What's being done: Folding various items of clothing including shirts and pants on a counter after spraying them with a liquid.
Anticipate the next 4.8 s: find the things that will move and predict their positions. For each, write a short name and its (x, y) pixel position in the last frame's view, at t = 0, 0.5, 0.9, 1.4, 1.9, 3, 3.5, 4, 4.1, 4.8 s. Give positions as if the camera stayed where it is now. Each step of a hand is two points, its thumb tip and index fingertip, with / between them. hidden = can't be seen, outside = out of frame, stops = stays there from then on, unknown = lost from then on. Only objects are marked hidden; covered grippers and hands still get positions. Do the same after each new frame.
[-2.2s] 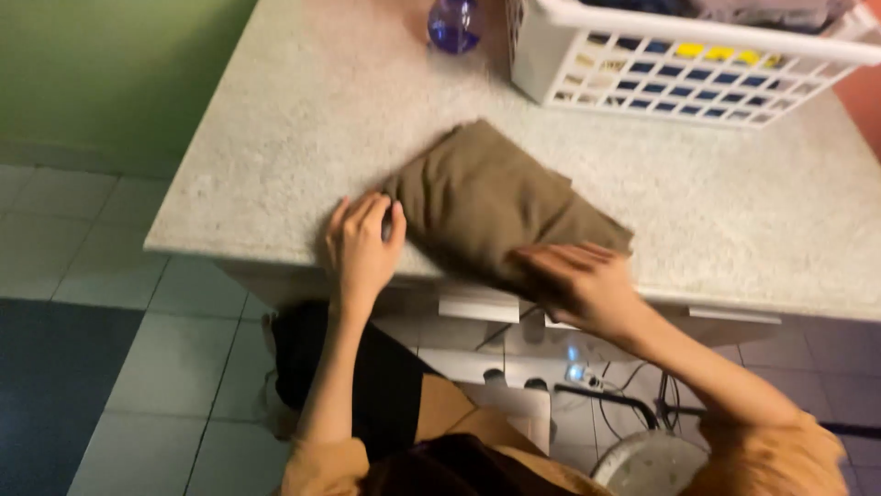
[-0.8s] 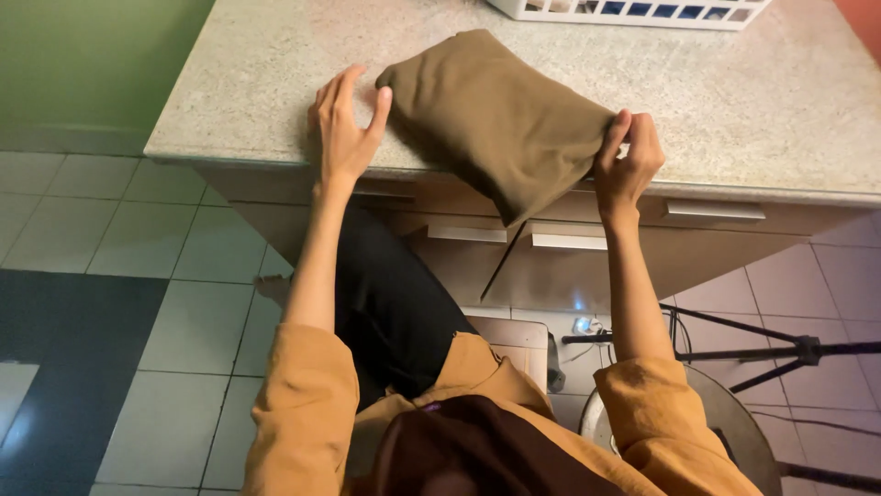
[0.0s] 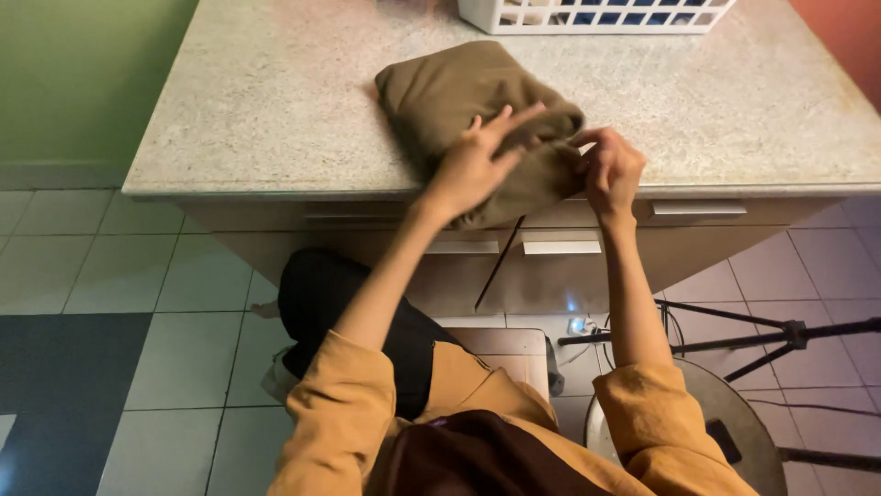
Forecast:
olive-brown polo shirt: (475, 121) (401, 120) (401, 125) (400, 132) (529, 135) (468, 197) (471, 186) (482, 172) (483, 151) (473, 165)
left hand: (527, 153)/(536, 104) (275, 155)/(163, 171) (380, 187)/(376, 145) (144, 158)/(175, 117) (424, 174)/(426, 159) (273, 342)/(307, 322) (304, 116)/(285, 73) outside outside (317, 84)/(314, 53)
right hand: (602, 148)/(579, 150) (558, 132)/(579, 157) (493, 103)/(514, 105) (537, 116)/(518, 93) (682, 107)/(664, 87) unknown

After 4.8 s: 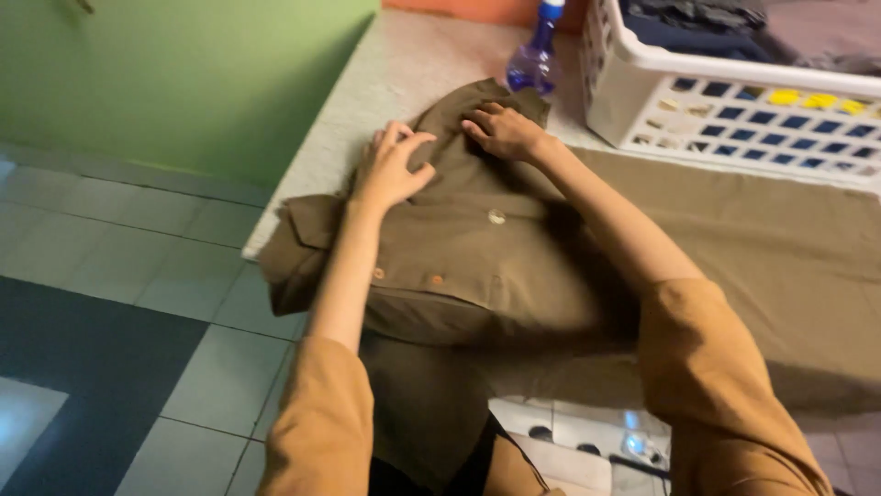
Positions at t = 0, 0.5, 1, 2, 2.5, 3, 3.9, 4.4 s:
blue spray bottle with white trigger: (534, 63) (544, 34) (588, 108) (785, 445) outside outside (555, 78) (556, 78)
left hand: (427, 167)/(431, 140) (412, 152)/(411, 138) (407, 152)/(411, 138) (404, 153)/(413, 140) (399, 151)/(409, 138) (400, 152)/(409, 138) (403, 145)/(409, 133) (399, 134)/(407, 114)
right hand: (460, 125)/(468, 118) (527, 23)/(585, 1) unknown

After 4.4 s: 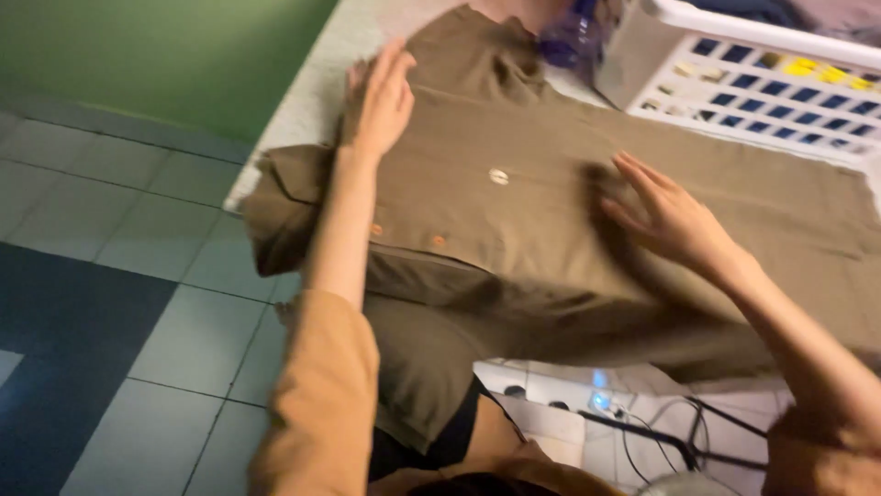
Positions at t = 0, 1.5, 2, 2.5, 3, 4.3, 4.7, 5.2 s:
olive-brown polo shirt: (551, 241) (563, 212) (542, 206) (544, 207) (566, 212) (535, 220) (554, 231) (547, 248)
blue spray bottle with white trigger: (571, 39) (571, 39) (557, 36) (539, 34) (596, 353) (642, 419) (539, 428) (539, 168)
left hand: (403, 89)/(413, 65) (391, 73)/(401, 76) (398, 80)/(401, 76) (393, 76)/(398, 74) (404, 72)/(401, 71) (369, 384)/(358, 357) (329, 442)/(345, 435) (356, 477)/(356, 453)
right hand: (617, 208)/(625, 154) (577, 52)/(596, 27) outside outside (556, 343)/(517, 280) (616, 395)/(635, 362) (504, 422)/(472, 351) unknown

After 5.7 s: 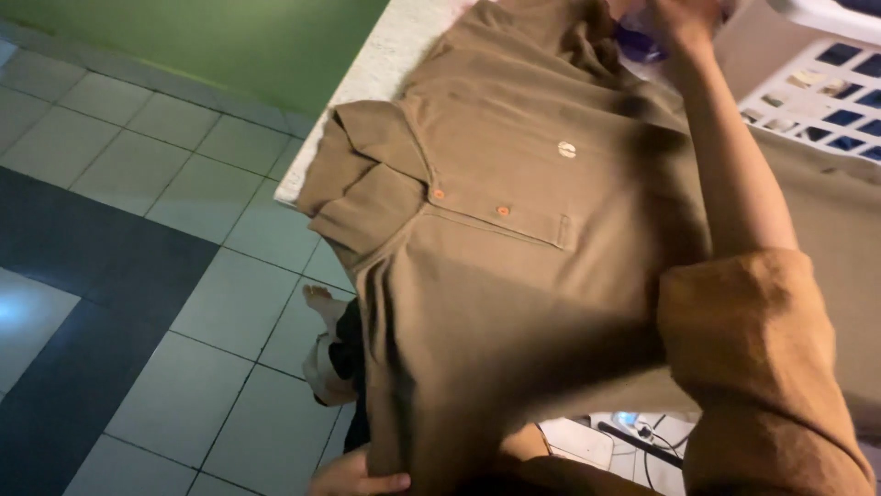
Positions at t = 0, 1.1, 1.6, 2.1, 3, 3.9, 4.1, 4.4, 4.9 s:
olive-brown polo shirt: (592, 262) (651, 262) (627, 263) (627, 295) (643, 240) (644, 252) (655, 255) (617, 246) (638, 246)
blue spray bottle with white trigger: (637, 36) (658, 48) stops
left hand: (404, 475)/(425, 449) (521, 177)/(490, 174) (455, 71)/(432, 58) (463, 227)/(444, 181) (472, 79)/(442, 71) (486, 162)/(494, 158) (489, 269)/(506, 277) (513, 182)/(519, 150) (454, 107)/(458, 80)

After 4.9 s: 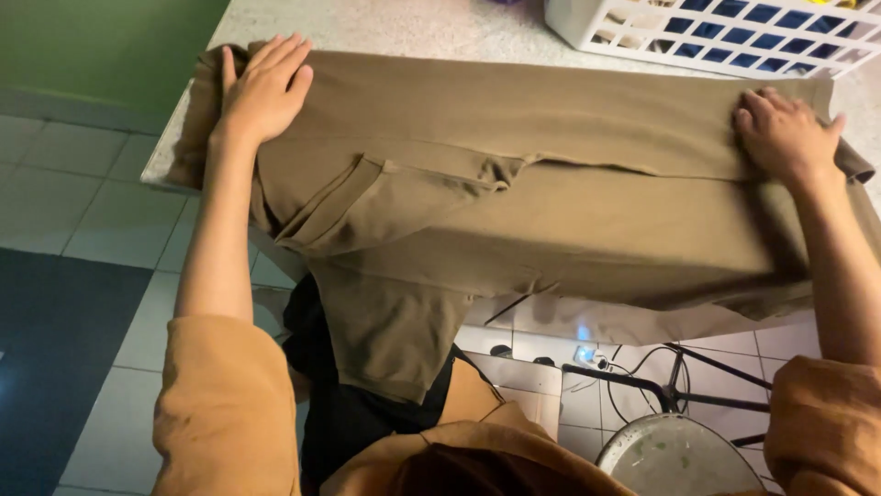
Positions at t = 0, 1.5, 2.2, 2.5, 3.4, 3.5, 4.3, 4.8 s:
left hand: (307, 68)/(311, 42) (301, 60)/(325, 71) (304, 61)/(306, 65) (290, 58)/(287, 64) (281, 16)/(275, 2) (283, 15)/outside (347, 29)/(333, 3) (277, 61)/(246, 10)
right hand: (746, 114)/(746, 103) (447, 251)/(437, 254) (543, 109)/(578, 152) (555, 153)/(569, 170) (810, 129)/(829, 110) (809, 125)/(826, 107) (848, 107)/(837, 114) (792, 125)/(794, 105)

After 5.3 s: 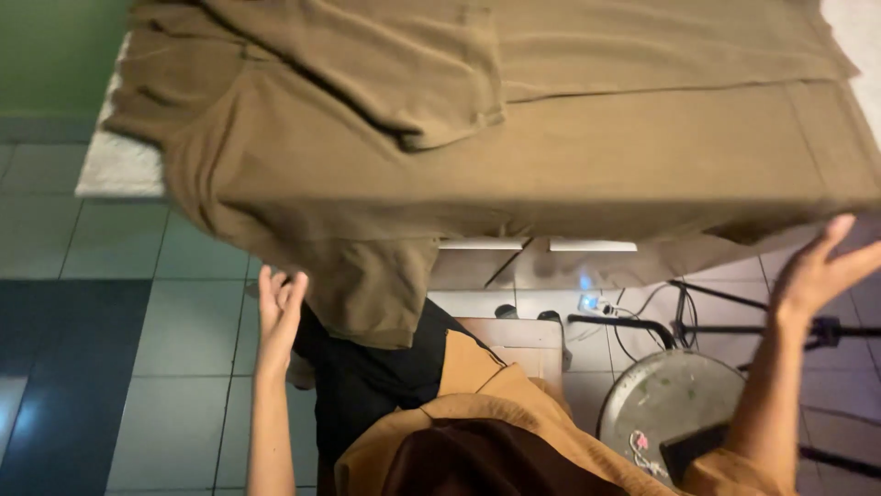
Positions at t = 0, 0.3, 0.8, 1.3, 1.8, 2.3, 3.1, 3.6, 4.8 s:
olive-brown polo shirt: (489, 138) (475, 142) (491, 162) (492, 73) (497, 64) (491, 61) (490, 60) (512, 59) (505, 66)
left hand: (297, 278)/(272, 263) (324, 329)/(316, 312) (249, 301)/(279, 294) (285, 16)/(280, 28) (235, 68)/(221, 36) (260, 85)/(216, 35) (213, 98)/(241, 57) (368, 128)/(351, 44) (208, 121)/(154, 147)
right hand: (846, 218)/(859, 213) (753, 254)/(751, 244) outside/(862, 275) (737, 43)/(758, 9) outside outside (466, 111)/(421, 91) (453, 39)/outside (410, 79)/(388, 39)

